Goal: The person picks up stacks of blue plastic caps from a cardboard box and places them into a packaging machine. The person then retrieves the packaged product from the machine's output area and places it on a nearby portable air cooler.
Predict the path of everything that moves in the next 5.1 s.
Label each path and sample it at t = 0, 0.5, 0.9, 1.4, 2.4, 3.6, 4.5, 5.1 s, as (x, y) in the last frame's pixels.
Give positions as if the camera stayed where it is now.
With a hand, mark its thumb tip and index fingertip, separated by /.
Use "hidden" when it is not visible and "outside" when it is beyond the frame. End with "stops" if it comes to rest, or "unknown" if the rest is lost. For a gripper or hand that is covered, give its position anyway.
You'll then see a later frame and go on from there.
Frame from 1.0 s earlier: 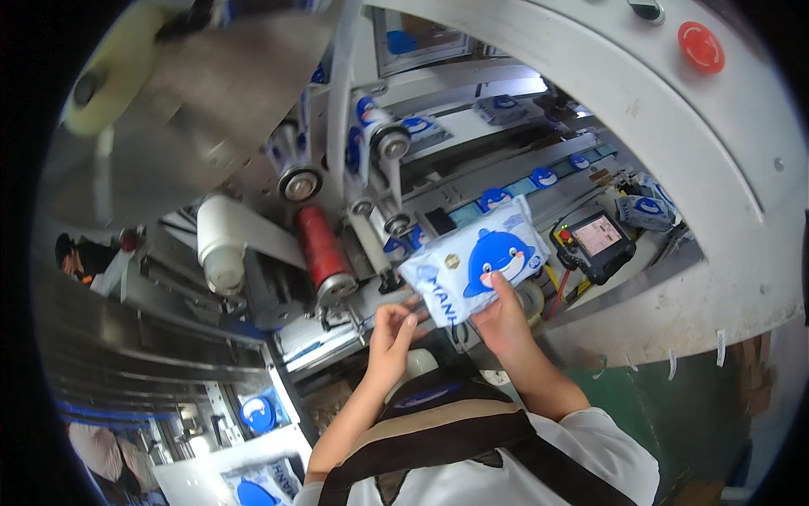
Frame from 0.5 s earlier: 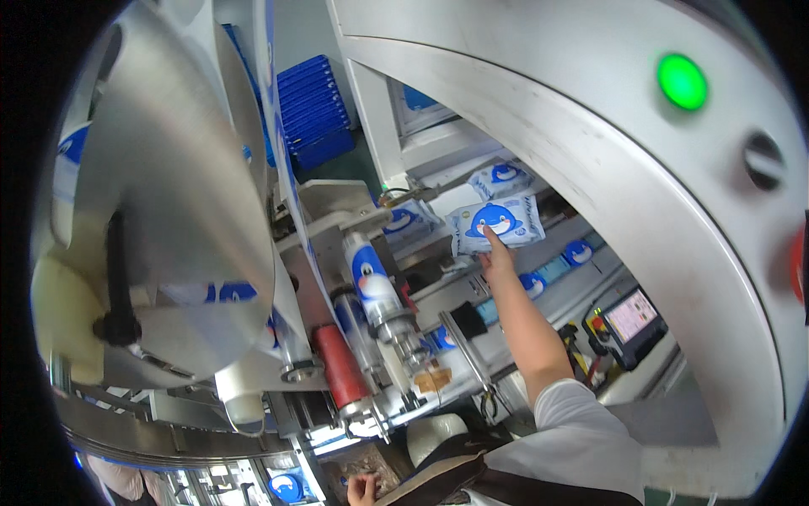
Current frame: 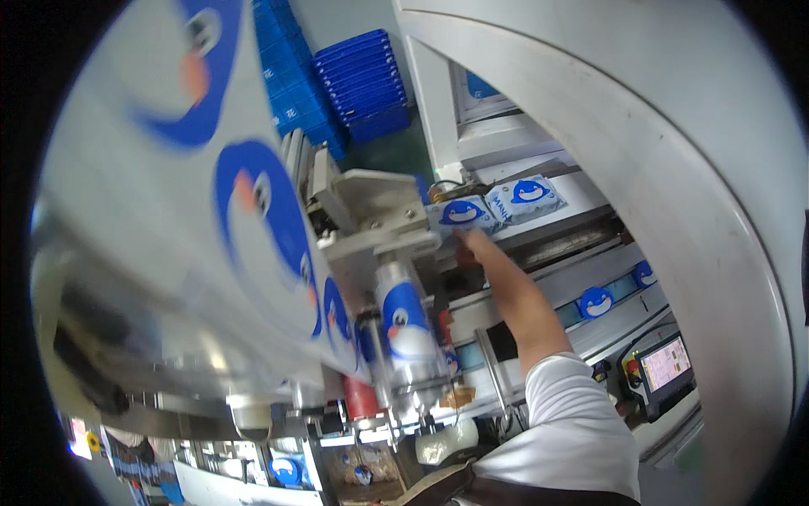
left hand: (376, 495)/(374, 496) outside outside outside outside outside outside outside
right hand: (452, 227)/(456, 237) (540, 312)/(548, 296) outside outside (270, 499)/(262, 485) outside outside outside/(286, 501)

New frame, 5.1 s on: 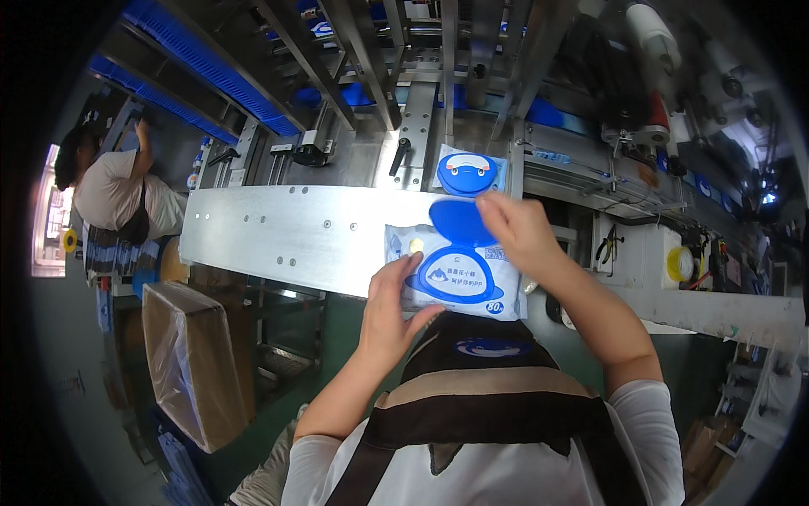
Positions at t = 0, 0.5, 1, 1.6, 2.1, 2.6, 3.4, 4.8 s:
wet wipes pack with blue dolphin outline: (455, 272) (456, 267) (444, 263) (454, 264) (472, 263) (467, 260) (425, 241) (425, 241)
plain blue plastic flip lid: (460, 248) (459, 245) (468, 239) (498, 233) (769, 185) hidden (433, 280) (343, 152)
left hand: (439, 309)/(408, 256) (424, 279)/(413, 257) (433, 278)/(424, 280) (441, 303)/(425, 227) (440, 297)/(430, 228) (427, 312)/(397, 221) (468, 346)/(413, 227) (337, 153)/(338, 125)
right hand: (477, 225)/(478, 207) (456, 304)/(442, 280) (449, 309)/(440, 285) (520, 268)/(501, 277) (771, 280)/(792, 182) unknown

